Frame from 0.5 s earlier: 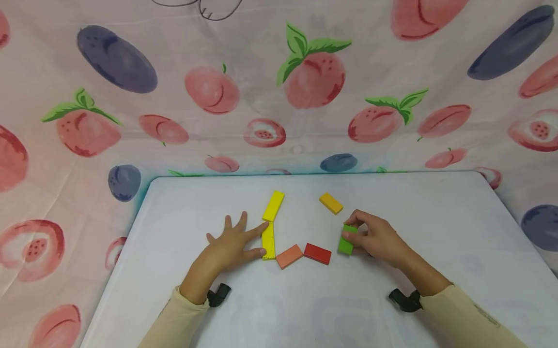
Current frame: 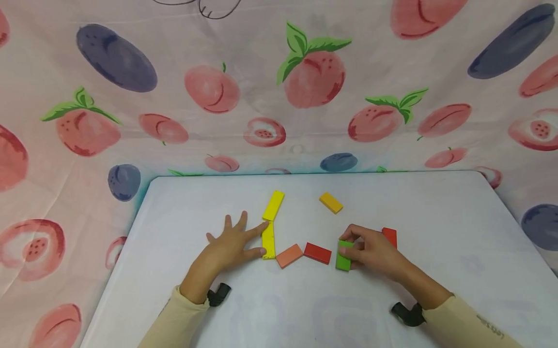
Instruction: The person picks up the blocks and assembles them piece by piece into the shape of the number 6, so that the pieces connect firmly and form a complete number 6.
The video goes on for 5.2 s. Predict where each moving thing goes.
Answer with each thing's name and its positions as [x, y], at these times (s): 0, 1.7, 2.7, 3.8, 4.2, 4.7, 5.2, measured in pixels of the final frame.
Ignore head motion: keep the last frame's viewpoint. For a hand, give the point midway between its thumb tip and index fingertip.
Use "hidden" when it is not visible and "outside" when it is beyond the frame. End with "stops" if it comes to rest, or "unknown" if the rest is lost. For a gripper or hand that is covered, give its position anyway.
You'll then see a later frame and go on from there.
green rectangular block: [344, 255] [340, 278] stops
right hand: [340, 246] [337, 268] [336, 273] [337, 270] [339, 245] [338, 201] [334, 204]

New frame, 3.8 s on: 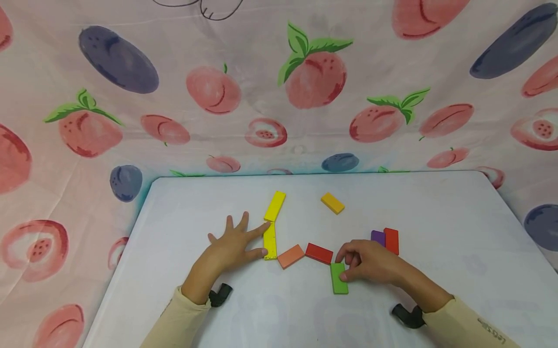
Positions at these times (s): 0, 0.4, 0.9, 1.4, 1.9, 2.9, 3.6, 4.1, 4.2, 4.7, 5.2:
orange-yellow rectangular block: [333, 203] [333, 203] [333, 203] [332, 203] [332, 206] [322, 251] [309, 277] [308, 295] stops
right hand: [338, 270] [340, 245] [339, 201] [335, 204] [333, 210] [327, 250] [314, 276] [309, 288] [307, 288] [304, 297] [300, 292]

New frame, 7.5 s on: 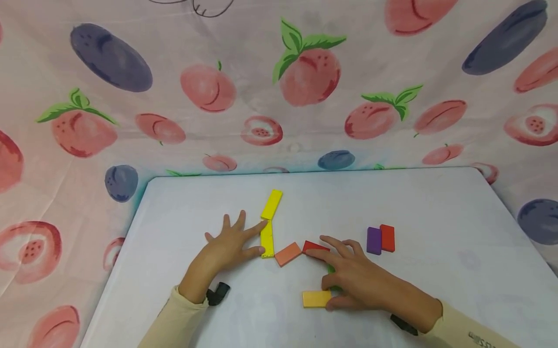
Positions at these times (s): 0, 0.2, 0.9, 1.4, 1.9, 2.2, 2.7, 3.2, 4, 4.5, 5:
right hand: [324, 304] [324, 304] [326, 304] [326, 305] [325, 303] [326, 303] [334, 288] [327, 301] [338, 277] [329, 292] [326, 304]

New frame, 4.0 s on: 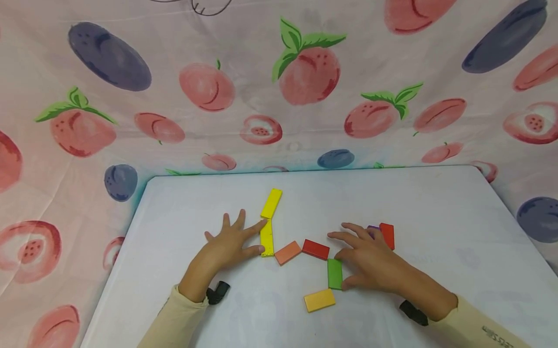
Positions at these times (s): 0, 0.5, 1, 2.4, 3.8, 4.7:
red rectangular block: [387, 236] [387, 236] [387, 236] [387, 236] [380, 238] [345, 249]
right hand: [338, 275] [329, 290] [325, 302] [380, 240] [377, 239] [340, 249]

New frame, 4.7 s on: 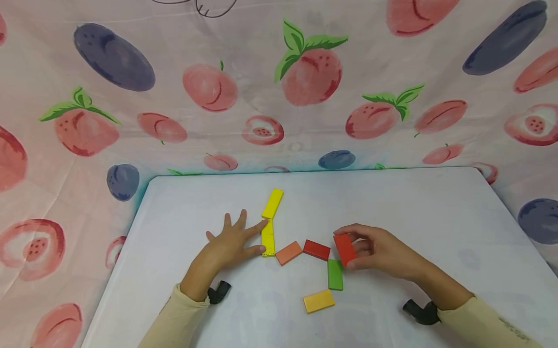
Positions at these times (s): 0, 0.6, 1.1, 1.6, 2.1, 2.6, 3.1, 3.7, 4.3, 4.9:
red rectangular block: [346, 249] [315, 262] [295, 272] [289, 281] [286, 289] [286, 289] [286, 292] stops
right hand: [341, 249] [310, 261] [291, 265] [285, 272] [283, 280] [282, 281] [283, 284] stops

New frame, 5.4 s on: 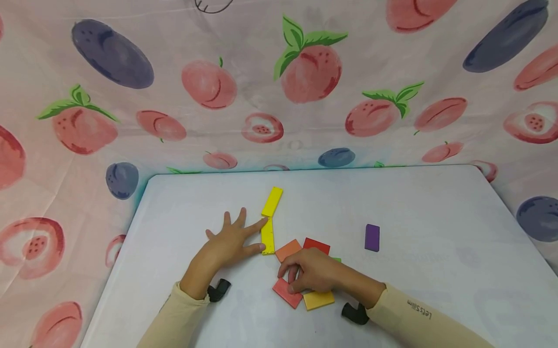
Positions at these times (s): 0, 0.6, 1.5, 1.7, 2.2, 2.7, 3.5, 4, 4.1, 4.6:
right hand: [285, 284] [286, 283] [285, 286] [284, 286] [283, 285] [291, 274] [353, 228] [366, 229] [368, 231] [371, 235]

